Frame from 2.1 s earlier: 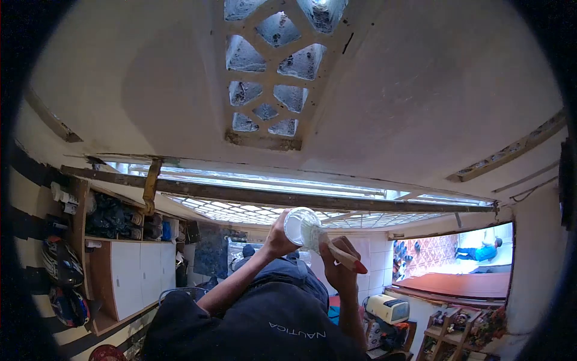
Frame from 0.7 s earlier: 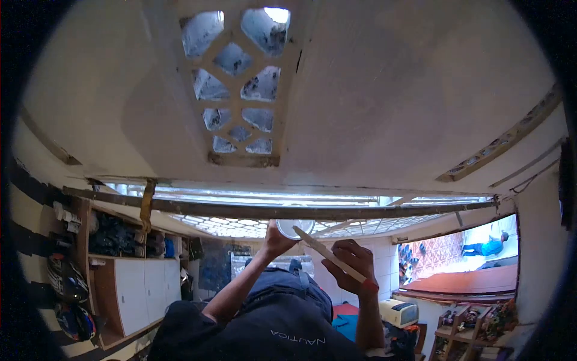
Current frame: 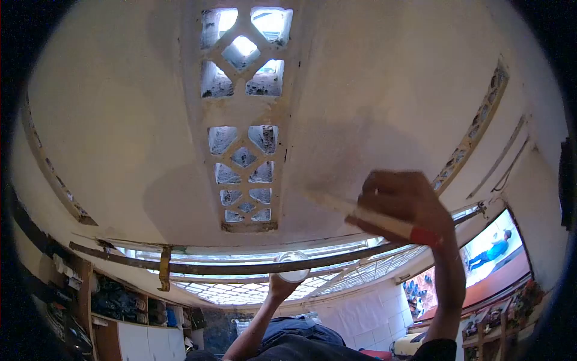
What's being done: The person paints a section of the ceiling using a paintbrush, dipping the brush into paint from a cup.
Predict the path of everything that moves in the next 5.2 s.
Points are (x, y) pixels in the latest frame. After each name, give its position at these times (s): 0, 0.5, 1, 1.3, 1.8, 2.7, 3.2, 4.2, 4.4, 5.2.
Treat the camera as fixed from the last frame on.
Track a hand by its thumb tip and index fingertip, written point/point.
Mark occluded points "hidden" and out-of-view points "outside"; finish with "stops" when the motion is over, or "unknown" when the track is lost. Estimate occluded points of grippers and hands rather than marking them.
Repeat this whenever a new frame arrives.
paintbrush with red-tipped wooden handle: (371, 217) (435, 169) (394, 166) (501, 85) (379, 166) (471, 66) (339, 216) (478, 21) (427, 181) (364, 183)
right hand: (357, 220)/(358, 210) (402, 160)/(419, 147) (376, 156)/(377, 140) (431, 102)/(424, 76) (369, 163)/(365, 140) (427, 51)/(411, 35) (341, 224)/(343, 209) (446, 99)/(430, 84) (389, 178)/(413, 165) (372, 181)/(365, 172)

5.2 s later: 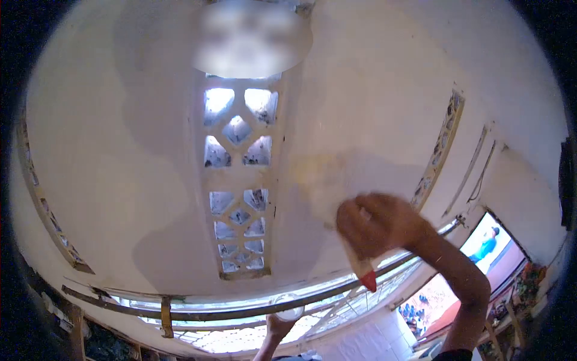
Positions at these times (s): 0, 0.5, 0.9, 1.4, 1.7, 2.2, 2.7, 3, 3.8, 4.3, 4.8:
paintbrush with red-tipped wooden handle: (343, 226) (321, 270) (453, 85) (325, 298) (404, 143) (342, 245) (409, 159) (348, 220) (332, 265) (324, 284) (418, 84)
right hand: (349, 223)/(343, 217) (327, 278)/(321, 268) (407, 82)/(407, 71) (332, 299)/(323, 288) (378, 147)/(380, 129) (347, 250)/(338, 240) (361, 169)/(359, 152) (349, 216)/(343, 209) (398, 89)/(396, 74) (331, 291)/(322, 282) (388, 79)/(389, 72)

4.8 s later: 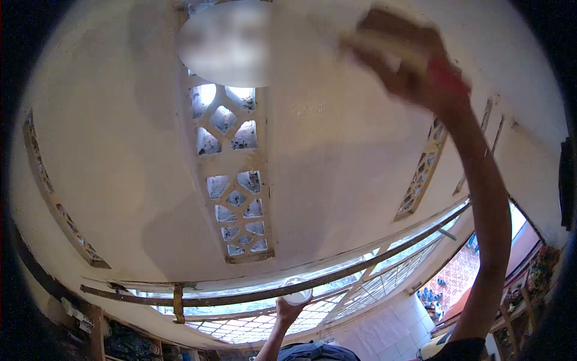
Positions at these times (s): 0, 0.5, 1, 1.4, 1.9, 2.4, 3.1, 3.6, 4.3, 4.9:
clear plastic paint cup: (296, 292) (291, 293) (293, 294) (290, 296) (294, 294) (293, 294) (294, 303) (292, 304) (297, 304) (307, 313)
paintbrush with red-tipped wooden handle: (388, 50) (325, 252) (416, 32) (321, 224) (348, 59) (305, 252) (319, 185) (332, 189) (329, 277) (353, 301)
left hand: (306, 296)/(298, 286) (308, 301)/(294, 289) (309, 301)/(294, 289) (306, 302)/(294, 291) (309, 301)/(296, 288) (307, 302)/(297, 290) (310, 308)/(294, 298) (307, 307)/(291, 298) (311, 309)/(297, 298) (320, 321)/(309, 307)
right hand: (356, 50)/(355, 43) (334, 256)/(324, 248) (372, 21)/(371, 17) (304, 224)/(314, 223) (304, 64)/(328, 85) (293, 257)/(294, 249) (297, 185)/(307, 181) (309, 193)/(307, 187) (318, 276)/(329, 282) (368, 279)/(364, 282)

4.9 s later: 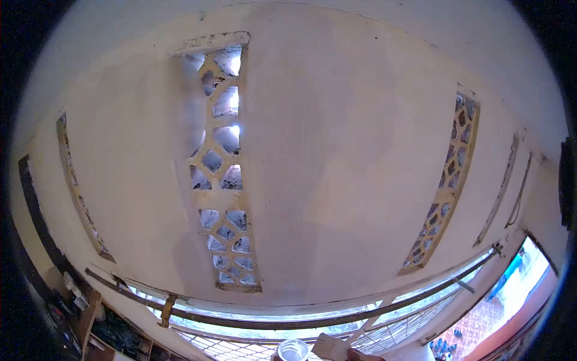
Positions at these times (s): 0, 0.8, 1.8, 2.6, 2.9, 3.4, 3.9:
clear plastic paint cup: (293, 351) (326, 357) (343, 359) stops
paintbrush with red-tipped wooden handle: (336, 349) (370, 353) (362, 351) (354, 354) (360, 351) (352, 356) (350, 356)
left hand: (305, 360)/(297, 346) outside/(329, 346) outside/(344, 347) stops
right hand: (357, 330)/(352, 333) (371, 350)/(369, 353) (363, 350)/(366, 354) (351, 353)/(356, 353) (357, 349)/(362, 353) (347, 356)/(353, 356) (344, 358)/(352, 358)

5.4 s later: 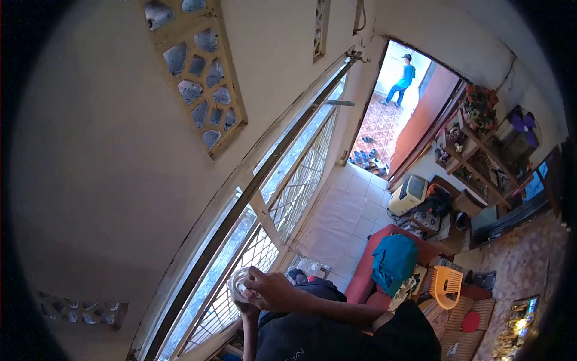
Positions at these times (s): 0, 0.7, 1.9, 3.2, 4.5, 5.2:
clear plastic paint cup: (243, 284) (246, 289) (235, 300) (230, 302) (238, 302) (252, 288)
paintbrush with red-tipped wooden handle: (248, 290) (251, 296) (239, 306) (230, 308) (232, 308) (254, 296)
left hand: (253, 283)/(245, 274) (262, 289)/(254, 280) (249, 297)/(240, 288) (243, 304)/(224, 293) (246, 307)/(231, 297) (269, 291)/(258, 278)
right hand: (249, 297)/(247, 286) (252, 301)/(250, 290) (240, 309)/(240, 301) (227, 312)/(232, 306) (229, 313)/(230, 305) (249, 298)/(255, 295)

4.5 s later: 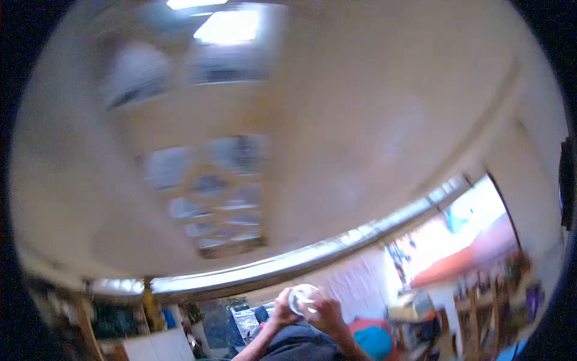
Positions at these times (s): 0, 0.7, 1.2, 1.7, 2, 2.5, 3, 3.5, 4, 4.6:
clear plastic paint cup: (303, 300) (328, 296) (338, 292) (353, 290) (354, 288) (321, 281) (335, 281) (338, 280) (345, 281) (349, 284)
paintbrush with red-tipped wooden handle: (307, 303) (345, 304) (341, 298) (354, 289) (344, 287) (354, 288) (356, 286) (361, 284) (375, 281) (371, 281)
left hand: (306, 307)/(300, 292) (337, 306)/(336, 291) (347, 308)/(346, 291) (378, 330)/(379, 313) (381, 326)/(380, 309) (306, 335)/(304, 317) (345, 295)/(338, 275) (347, 292)/(340, 274) (353, 289)/(350, 274) (357, 290)/(352, 272)
right hand: (302, 306)/(307, 300) (342, 303)/(344, 303) (339, 300)/(342, 298) (351, 296)/(353, 289) (342, 292)/(346, 289) (351, 294)/(353, 288) (355, 287)/(356, 290) (360, 287)/(361, 288) (372, 280)/(374, 286) (368, 279)/(370, 282)

